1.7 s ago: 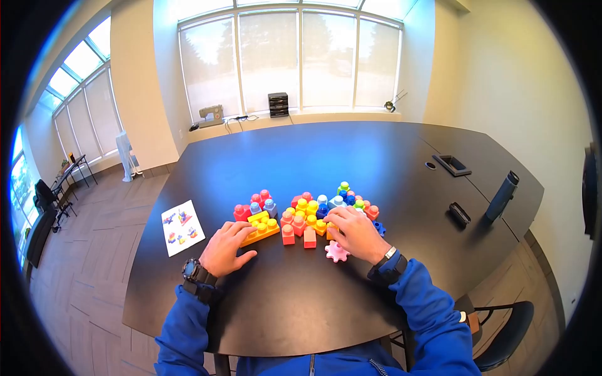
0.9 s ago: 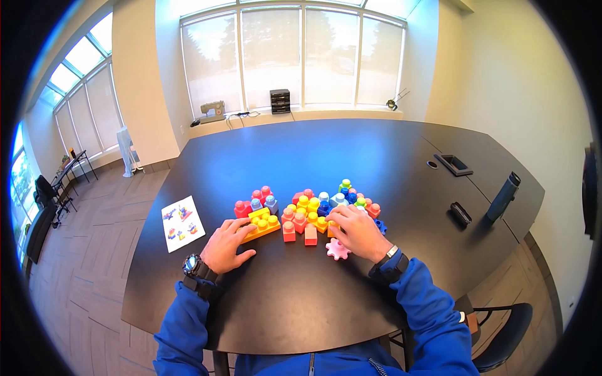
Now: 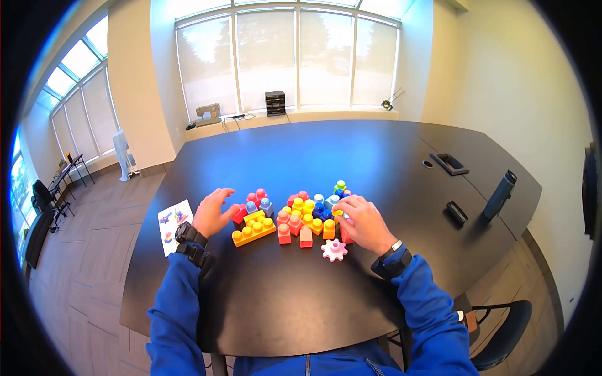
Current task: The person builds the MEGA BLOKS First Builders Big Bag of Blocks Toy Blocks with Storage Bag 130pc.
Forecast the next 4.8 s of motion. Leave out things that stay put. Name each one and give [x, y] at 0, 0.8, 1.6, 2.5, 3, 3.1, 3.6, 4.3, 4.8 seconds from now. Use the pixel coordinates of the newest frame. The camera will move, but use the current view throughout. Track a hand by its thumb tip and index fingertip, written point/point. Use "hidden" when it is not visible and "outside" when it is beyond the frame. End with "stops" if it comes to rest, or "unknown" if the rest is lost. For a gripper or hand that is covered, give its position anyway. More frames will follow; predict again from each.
red sloped block: [239, 213] [235, 209] [263, 263] [263, 264] [278, 271] [279, 272] [280, 268] [273, 264] [270, 264]
red two-stud block: [256, 197] [256, 197] [256, 197] [274, 220] [302, 266] [297, 265] stops
red sloped block: [297, 197] [297, 197] [297, 197] [297, 197] [297, 197] [297, 197] [297, 197] [288, 184] [324, 262]
left hand: [237, 204]/[232, 190] [232, 196]/[228, 195] [268, 261]/[264, 252] [263, 272]/[262, 254] [281, 283]/[280, 261] [284, 284]/[285, 255] [294, 277]/[301, 253] [287, 270]/[290, 250] [282, 273]/[282, 244]
right hand: [339, 216]/[337, 208] [341, 216]/[339, 208] [303, 188]/[300, 183] [285, 217]/[283, 209] [310, 259]/[311, 249] [326, 261]/[328, 254] [320, 225]/[321, 224] [298, 180]/[302, 176] [327, 251]/[320, 242]

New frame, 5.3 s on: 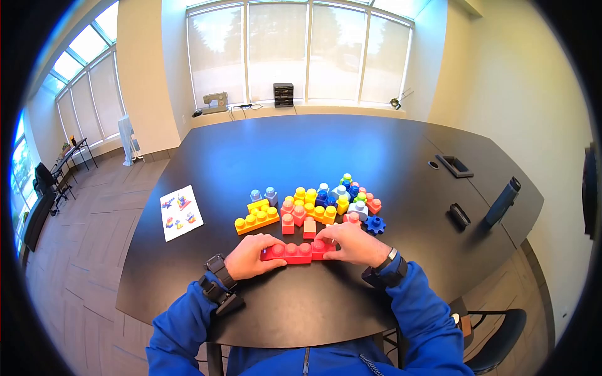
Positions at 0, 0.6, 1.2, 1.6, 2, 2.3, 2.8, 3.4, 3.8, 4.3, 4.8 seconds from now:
red sloped block: [273, 253] [277, 259] [274, 259] [274, 261] [274, 261] [274, 261] [274, 261] [274, 261] [273, 264] stops
red two-stud block: [298, 254] [301, 259] [301, 259] [301, 259] [301, 259] [301, 259] [301, 259] [301, 259] [300, 264] stops
red sloped block: [324, 249] [324, 254] [327, 258] [327, 258] [327, 258] [327, 258] [327, 258] [327, 258] [325, 262] stops
long pink four-stud block: [372, 202] [372, 202] [372, 202] [367, 197] [356, 180] [301, 242] [300, 250] [299, 251] [299, 253] [299, 254] [301, 258]
left hand: [284, 263]/[283, 243] [288, 269]/[285, 251] [289, 257]/[284, 233] [273, 234]/[274, 225] [267, 228]/[267, 217] [272, 234]/[271, 212] [279, 248]/[278, 237] [279, 253]/[276, 244] [279, 255]/[275, 245] [285, 265]/[276, 244] [285, 268]/[278, 248]
right hand: [325, 253]/[319, 237] [319, 261]/[316, 246] [325, 231]/[327, 220] [377, 201]/[377, 196] [375, 187]/[375, 178] [328, 241]/[320, 230] [326, 249]/[317, 238] [325, 252]/[318, 242] [324, 254]/[316, 244] [315, 264]/[312, 244] [316, 266]/[314, 248]

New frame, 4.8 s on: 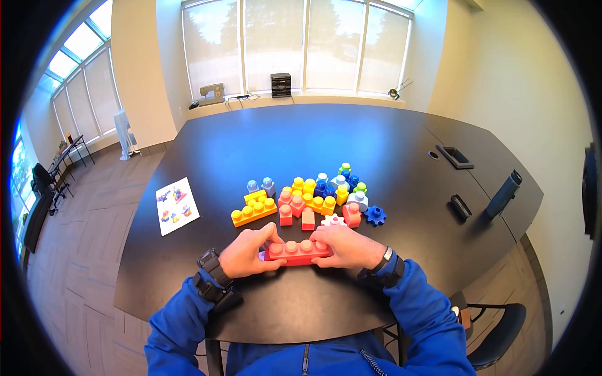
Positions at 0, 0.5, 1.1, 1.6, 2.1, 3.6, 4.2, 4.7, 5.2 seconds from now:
long yellow four-stud block: [254, 212] [254, 211] [256, 235] [292, 230] [297, 221] [296, 222] [294, 221] [296, 225] [297, 227]
pink single-stud block: [286, 215] [286, 215] [286, 215] [286, 215] [286, 215] [275, 214] [270, 210] [272, 212] [275, 213]
pink single-stud block: [308, 219] [308, 219] [308, 219] [308, 219] [308, 219] [308, 219] [303, 186] [288, 215] [289, 215]
left hand: [283, 261]/[276, 241] [242, 221]/[239, 202] [235, 235]/[236, 227] [274, 234]/[277, 223] [281, 221]/[282, 209] [279, 219]/[277, 206] [278, 227]/[276, 212] stops
right hand: [315, 259]/[313, 240] [316, 261]/[314, 242] [314, 262]/[313, 244] [314, 264]/[310, 246] [313, 264]/[311, 247] [322, 192]/[324, 189] [304, 192]/[306, 178] [295, 219]/[290, 206] [295, 219]/[289, 207]

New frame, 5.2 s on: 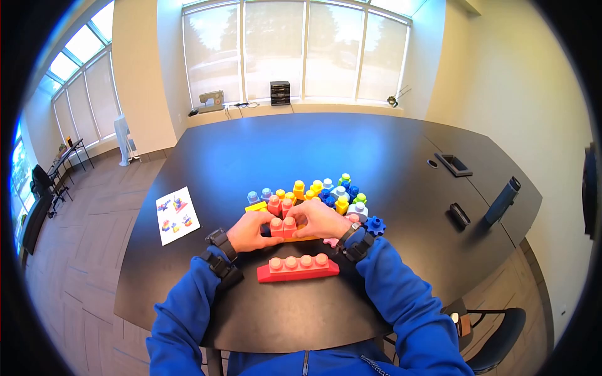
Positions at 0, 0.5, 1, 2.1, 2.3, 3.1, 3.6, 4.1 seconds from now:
pink single-stud block: [287, 206] [286, 206] [300, 221] [302, 228] stops
pink single-stud block: [274, 205] [274, 205] [274, 205] [274, 205] [274, 205] [272, 205] [308, 201] [316, 225]
right hand: [296, 230]/[290, 218] [292, 209]/[284, 200] [302, 214]/[303, 207] [301, 225]/[300, 216] [297, 237]/[295, 218] [278, 202]/[275, 195] [308, 197]/[305, 191] [316, 225]/[313, 215]

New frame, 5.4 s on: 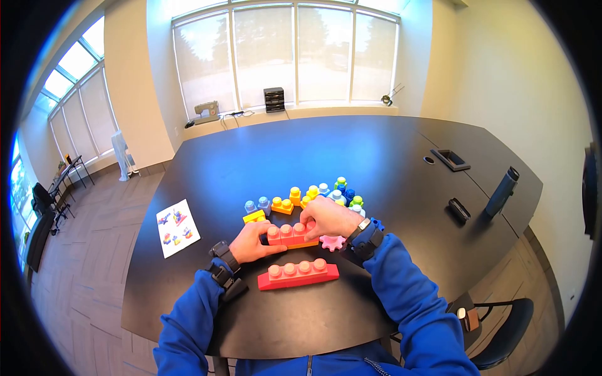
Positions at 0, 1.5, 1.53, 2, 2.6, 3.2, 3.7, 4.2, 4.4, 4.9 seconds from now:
red sloped block: [270, 284] [273, 270] stops
red two-stud block: [298, 281] [299, 271] stops
red sloped block: [326, 274] [321, 265] stops
long pink four-stud block: [297, 270] [298, 259] stops
pink single-stud block: [299, 232] [302, 244] stops
pink single-stud block: [311, 230] [316, 242] stops
yellow two-stud block: [307, 201] [307, 201] [307, 201] [307, 201] [308, 213] [290, 222] [288, 244] stops
yellow two-stud block: [282, 206] [282, 206] [282, 206] [282, 206] [282, 206] [282, 206] [282, 206] [282, 206] [282, 206] [289, 217]
left hand: [285, 248]/[276, 235] [282, 274]/[280, 249] [282, 273]/[280, 249] [282, 272]/[277, 240] stops
right hand: [307, 235]/[305, 223] [319, 265]/[311, 239] [319, 265]/[312, 239] [313, 255]/[307, 224] [314, 210]/[308, 207] [298, 224]/[293, 215] [289, 242]/[284, 220] [290, 254]/[289, 235] [283, 234]/[284, 224] [295, 213]/[287, 208]

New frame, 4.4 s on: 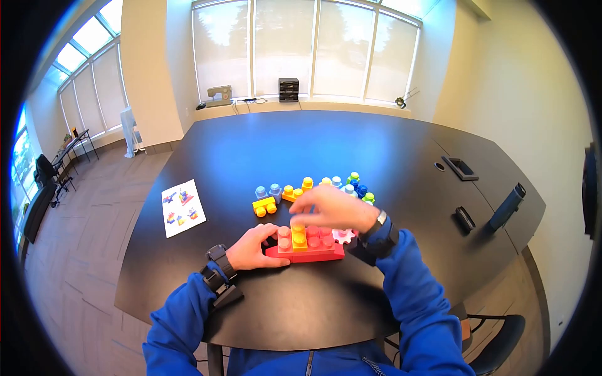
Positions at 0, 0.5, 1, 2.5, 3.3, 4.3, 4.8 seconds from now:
yellow two-stud block: [293, 194] [300, 206] [314, 231] [314, 235] stops
left hand: [287, 262]/[285, 233] [287, 262]/[283, 232] [287, 261]/[284, 233] [287, 262]/[286, 234] [288, 263]/[285, 234] [288, 263]/[286, 234] [276, 233]/[278, 213]
right hand: [295, 223]/[297, 212] [305, 203]/[298, 198] [321, 232]/[321, 221] [319, 244]/[315, 222] [307, 253]/[304, 220] [305, 254]/[304, 222] [339, 193]/[340, 179]

